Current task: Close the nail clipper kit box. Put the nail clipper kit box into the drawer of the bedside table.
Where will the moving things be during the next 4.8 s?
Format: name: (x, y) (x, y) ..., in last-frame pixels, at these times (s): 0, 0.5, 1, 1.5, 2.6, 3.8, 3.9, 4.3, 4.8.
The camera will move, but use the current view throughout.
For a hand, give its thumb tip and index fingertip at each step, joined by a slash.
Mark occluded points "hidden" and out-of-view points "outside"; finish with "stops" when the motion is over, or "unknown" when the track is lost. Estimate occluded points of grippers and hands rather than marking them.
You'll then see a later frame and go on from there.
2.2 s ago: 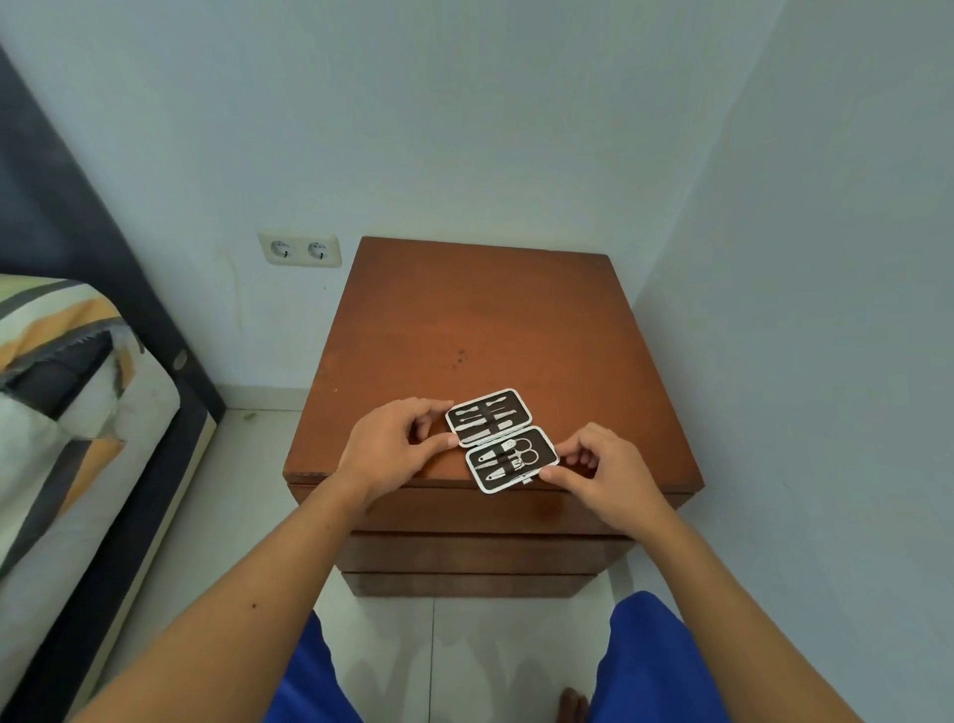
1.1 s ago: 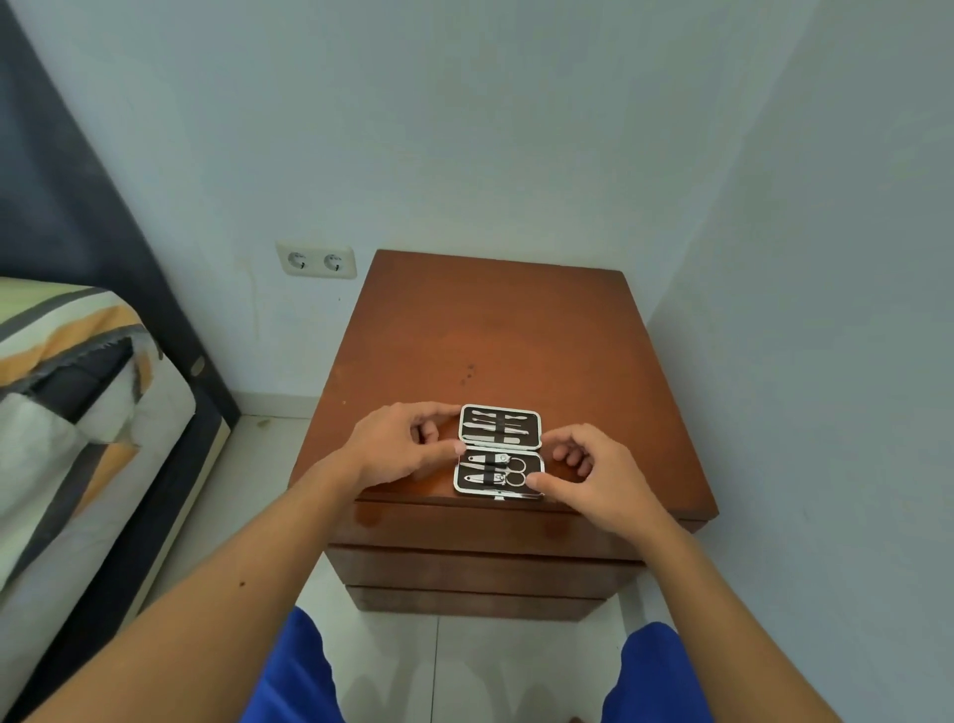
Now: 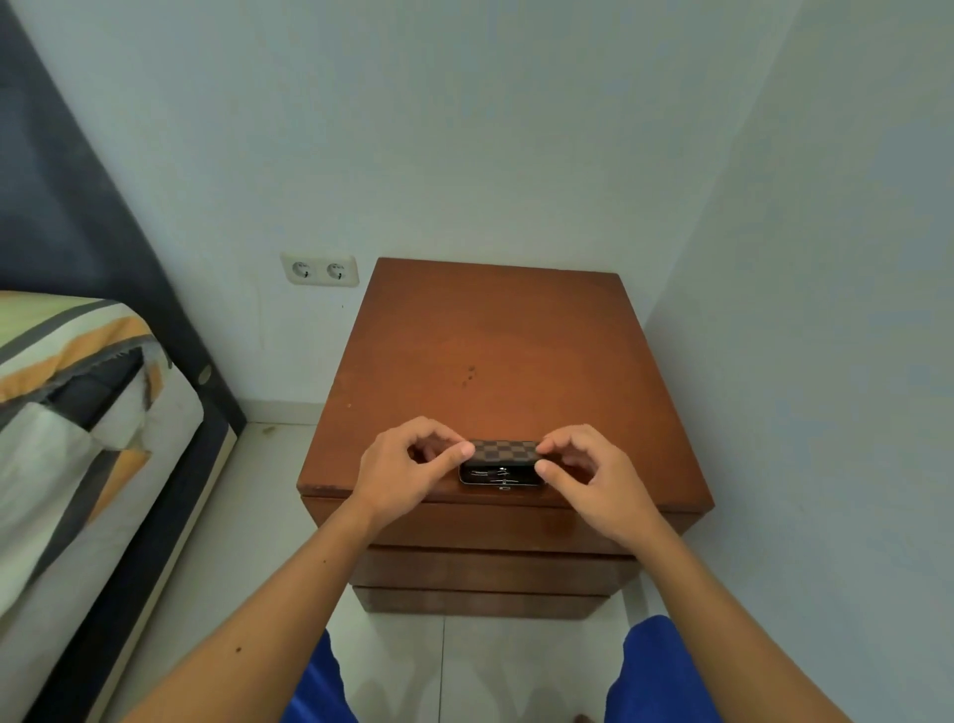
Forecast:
left hand: (471, 445)/(462, 448) (475, 458)/(471, 441) (482, 459)/(476, 444) (488, 468)/(477, 437) (488, 489)/(478, 437) (488, 482)/(476, 436) (488, 484)/(476, 434) (412, 478)/(375, 430) (372, 512)/(321, 475)
right hand: (541, 464)/(541, 456) (529, 474)/(528, 441) (527, 478)/(531, 449) (524, 481)/(530, 442) (522, 491)/(529, 439) (520, 483)/(529, 439) (521, 483)/(532, 437) (606, 493)/(655, 438) (646, 528)/(690, 506)

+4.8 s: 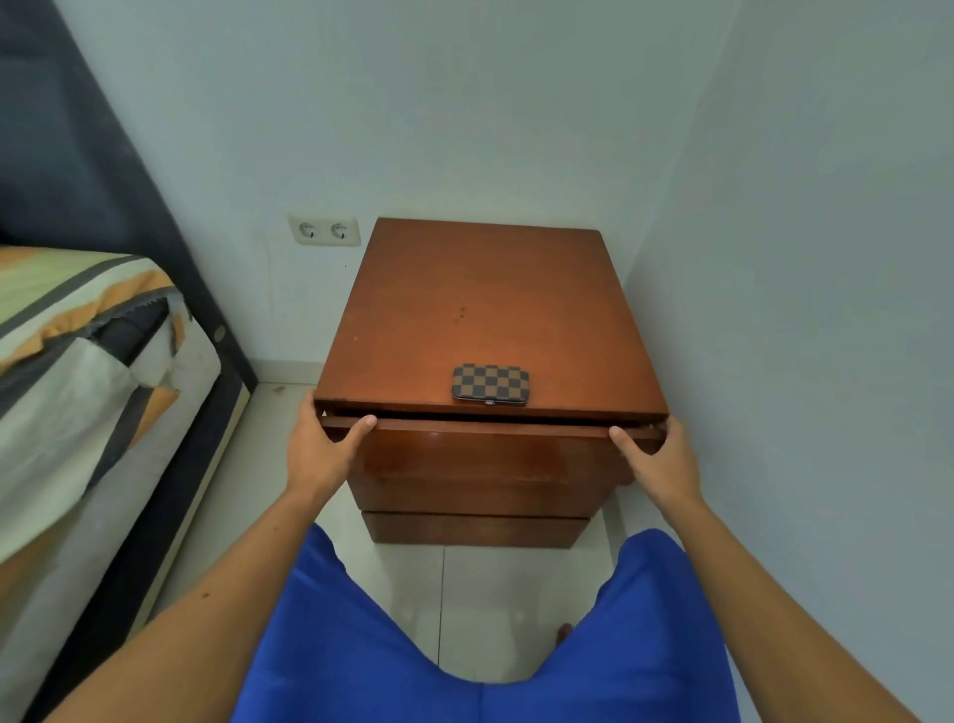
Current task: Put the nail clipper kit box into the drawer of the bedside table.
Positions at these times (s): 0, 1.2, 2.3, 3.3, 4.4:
checkered nail clipper kit box: (490, 385) (490, 385) (485, 382) (477, 506) (474, 430)
brown wooden drawer: (490, 452) (493, 582) (478, 574) (478, 574) (480, 471)
left hand: (378, 415)/(334, 388) (338, 559)/(276, 518) (439, 365)/(415, 332) stops
right hand: (609, 427)/(649, 415) (646, 578)/(704, 542) (496, 400)/(501, 355) (487, 531)/(488, 484) (474, 463)/(510, 377)

